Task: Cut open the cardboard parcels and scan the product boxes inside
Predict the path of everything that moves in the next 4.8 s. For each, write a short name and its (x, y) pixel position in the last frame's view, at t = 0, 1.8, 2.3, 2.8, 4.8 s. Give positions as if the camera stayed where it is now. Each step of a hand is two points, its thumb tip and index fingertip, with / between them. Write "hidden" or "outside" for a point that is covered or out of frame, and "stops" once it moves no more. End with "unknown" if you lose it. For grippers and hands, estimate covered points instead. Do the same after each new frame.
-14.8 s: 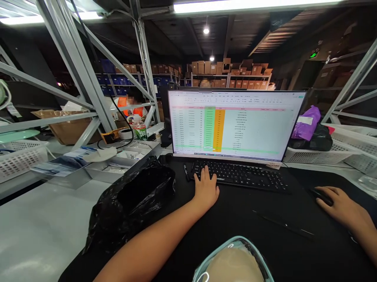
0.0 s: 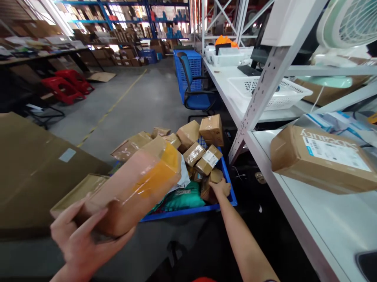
long cardboard parcel with yellow tape: (133, 188) (326, 124) stops
small plain cardboard box: (213, 186) (281, 148) (280, 143) stops
printed cardboard parcel with white label: (209, 160) (209, 160) (209, 160) (209, 162) (366, 79)
cardboard parcel with glossy clear tape: (194, 154) (194, 154) (194, 154) (194, 154) (200, 158)
left hand: (130, 218)/(105, 207) (287, 129)/(280, 127) (216, 164)/(212, 153) (211, 173)/(206, 161) (205, 166)/(201, 154)

